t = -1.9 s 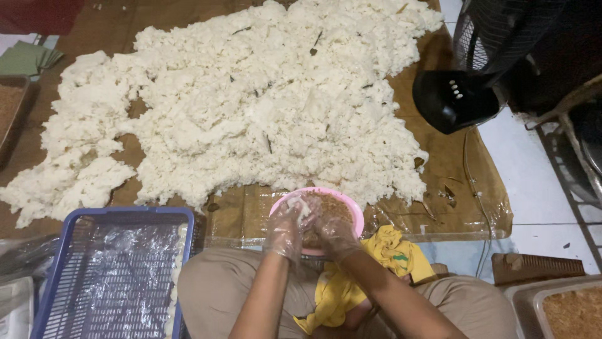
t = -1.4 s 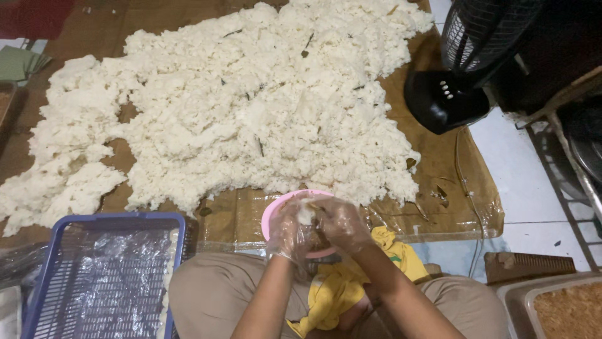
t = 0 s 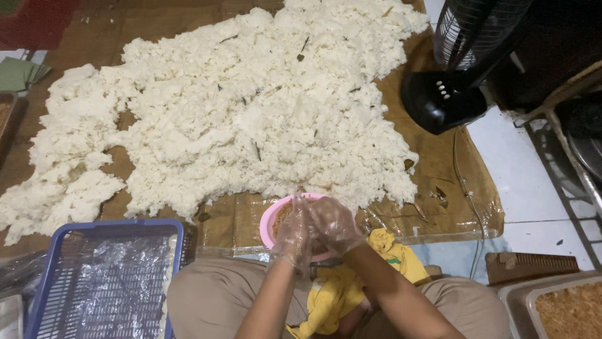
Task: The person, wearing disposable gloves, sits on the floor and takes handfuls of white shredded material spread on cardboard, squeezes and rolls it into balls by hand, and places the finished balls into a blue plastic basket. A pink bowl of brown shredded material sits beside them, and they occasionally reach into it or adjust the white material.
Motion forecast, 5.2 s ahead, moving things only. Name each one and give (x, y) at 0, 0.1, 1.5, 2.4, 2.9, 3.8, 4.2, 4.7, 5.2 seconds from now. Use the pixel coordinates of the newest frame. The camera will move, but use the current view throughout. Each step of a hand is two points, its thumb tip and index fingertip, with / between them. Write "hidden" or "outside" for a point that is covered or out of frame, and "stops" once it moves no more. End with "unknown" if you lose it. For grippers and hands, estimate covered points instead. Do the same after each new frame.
white stuffed rice ball: (307, 215) (309, 214) (213, 229) outside stops
left hand: (296, 199)/(306, 209) (297, 195)/(317, 202) (236, 218)/(237, 212) (194, 214)/(182, 210) (294, 193)/(315, 198) (301, 206)/(302, 199) (312, 206)/(309, 200) (292, 206)/(291, 210) (307, 215)/(309, 196)
right hand: (313, 212)/(304, 198) (321, 202)/(318, 186) (343, 198)/(342, 197) (356, 197)/(355, 195) (302, 220)/(298, 208) (332, 192)/(328, 192) (312, 200)/(312, 197) (315, 230)/(312, 232) (311, 213)/(308, 209)

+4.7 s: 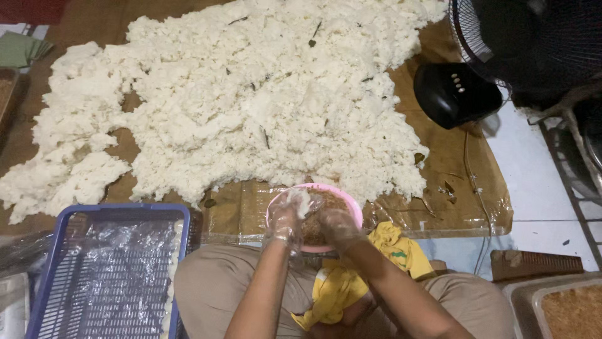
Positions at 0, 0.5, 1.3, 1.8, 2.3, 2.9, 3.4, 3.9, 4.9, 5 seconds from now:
white stuffed rice ball: (300, 202) (320, 198) (314, 209) (330, 192) (321, 202) (320, 207) (197, 236) outside outside outside
left hand: (299, 196)/(297, 200) (317, 206)/(319, 187) (304, 193)/(307, 194) (311, 193)/(308, 187) (312, 184)/(313, 186) (322, 213)/(321, 187) (229, 229)/(216, 216) outside (310, 188)/(307, 186) (309, 190)/(300, 192)
right hand: (322, 221)/(319, 223) (321, 204)/(318, 200) (303, 211)/(302, 200) (324, 187)/(321, 177) (318, 207)/(317, 203) (327, 201)/(326, 198) (354, 202)/(360, 195) (376, 179)/(373, 176) (370, 204)/(371, 198) (372, 214)/(374, 212)

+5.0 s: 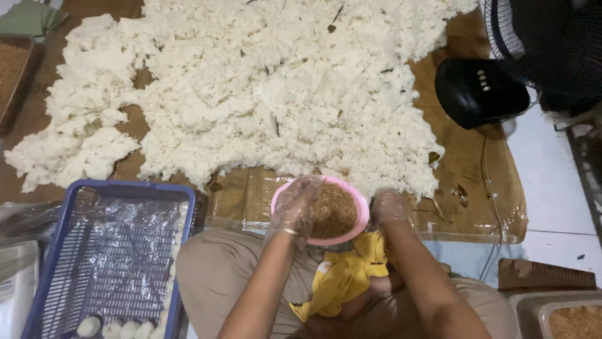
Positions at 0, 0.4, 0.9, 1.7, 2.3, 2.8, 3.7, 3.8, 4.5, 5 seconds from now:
white stuffed rice ball: (387, 200) (321, 198) (304, 193) (326, 191) (315, 193) (323, 197) (319, 189) (319, 193) (321, 196) (327, 203)
left hand: (316, 182)/(307, 183) (310, 179)/(322, 179) (298, 177)/(306, 182) (318, 201)/(319, 185) (316, 197)/(309, 174) (324, 193)/(317, 174) (313, 183)/(308, 169) (309, 181)/(306, 173) (306, 177)/(319, 186) (326, 196)/(329, 196)
right hand: (379, 211)/(381, 209) (333, 205)/(328, 193) (316, 201)/(314, 187) (325, 188)/(327, 186) (334, 195)/(332, 197) (329, 195)/(325, 185) (321, 195)/(316, 176) (320, 198)/(314, 189) (328, 197)/(320, 188) (358, 210)/(360, 204)

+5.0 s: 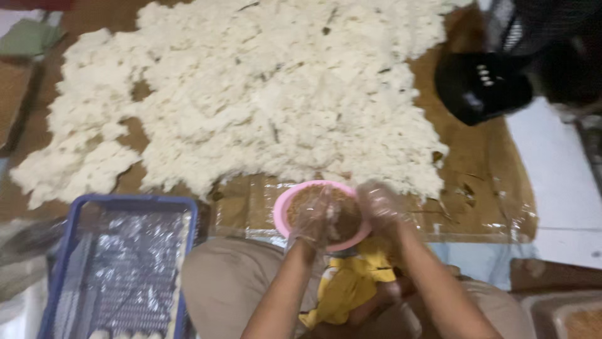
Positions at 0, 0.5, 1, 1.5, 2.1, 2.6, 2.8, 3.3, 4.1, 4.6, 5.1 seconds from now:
white stuffed rice ball: (329, 209) (168, 232) outside outside stops
white stuffed rice ball: hidden hidden hidden hidden (319, 208) (306, 203) (314, 204) (319, 203) (320, 203) (323, 207) (316, 187)
left hand: (328, 201)/(332, 201) (183, 225)/(180, 227) (118, 335)/outside (145, 231)/(128, 226) (316, 187)/(322, 192) (309, 197)/(305, 189) (310, 198)/(312, 189) (314, 199)/(315, 192) (313, 196)/(320, 190) (313, 180)/(333, 194) (305, 184)/(320, 182)
right hand: (362, 215)/(364, 208) (389, 211)/(388, 202) (393, 196)/(399, 198) (397, 194)/(402, 190) (317, 225)/(312, 201) (343, 225)/(340, 222) (350, 217)/(350, 217) (345, 209)/(343, 209) (338, 203)/(329, 196) (322, 205)/(316, 194) (325, 196)/(321, 178)

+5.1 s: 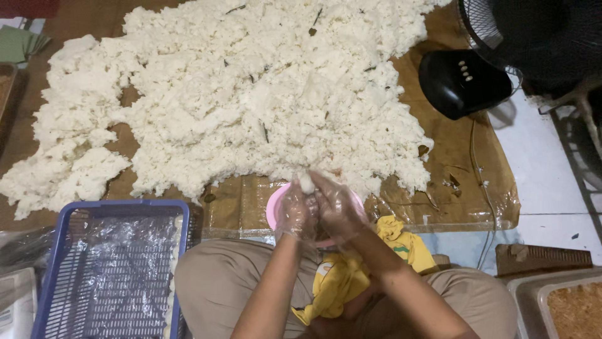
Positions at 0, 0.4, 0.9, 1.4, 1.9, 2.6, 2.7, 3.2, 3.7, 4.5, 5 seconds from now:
white stuffed rice ball: (307, 184) (314, 201) (316, 200) (325, 207) (116, 321) (139, 326) (142, 327) (159, 330) stops
white stuffed rice ball: hidden hidden hidden hidden hidden hidden (376, 196) (311, 199) (294, 196) (317, 192) (314, 195)
left hand: (295, 181)/(311, 180) (309, 182)/(314, 180) (306, 179)/(328, 194) (325, 209)/(324, 196) (128, 291)/(119, 299) (154, 251)/(141, 245) (184, 221)/(175, 213) (306, 175)/(325, 177) (300, 194)/(297, 192) (311, 207)/(319, 193) (310, 191)/(307, 185)
right hand: (315, 191)/(311, 174) (315, 213)/(307, 198) (320, 198)/(314, 190) (362, 196)/(366, 184) (366, 199)/(372, 188) (366, 201)/(370, 189) (365, 203)/(368, 193) (315, 226)/(309, 202) (299, 235)/(299, 218) (321, 204)/(319, 192) (321, 227)/(323, 217)

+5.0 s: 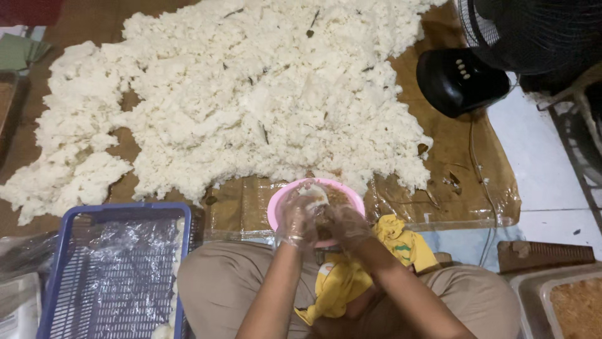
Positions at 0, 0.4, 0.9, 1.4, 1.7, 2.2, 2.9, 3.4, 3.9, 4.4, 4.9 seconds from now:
white stuffed rice ball: (314, 195) (309, 198) (317, 197) (316, 197) (320, 194) (314, 199) (319, 198) (320, 207) (127, 297) (135, 312) (145, 330)
left hand: (310, 191)/(307, 185) (308, 208)/(300, 185) (311, 205)/(310, 184) (309, 178)/(319, 186) (303, 181)/(320, 185) (309, 184)/(310, 182) (313, 182)/(320, 181) (332, 215)/(326, 188) (138, 274)/(134, 279) (165, 238)/(152, 234) (316, 185)/(318, 180)
right hand: (323, 226)/(324, 217) (330, 201)/(329, 198) (338, 195)/(335, 190) (320, 203)/(310, 189) (326, 182)/(320, 169) (318, 204)/(310, 191) (319, 204)/(314, 195) (377, 159)/(381, 157) (372, 187)/(384, 184) (369, 170)/(369, 166) (369, 190)/(374, 186)

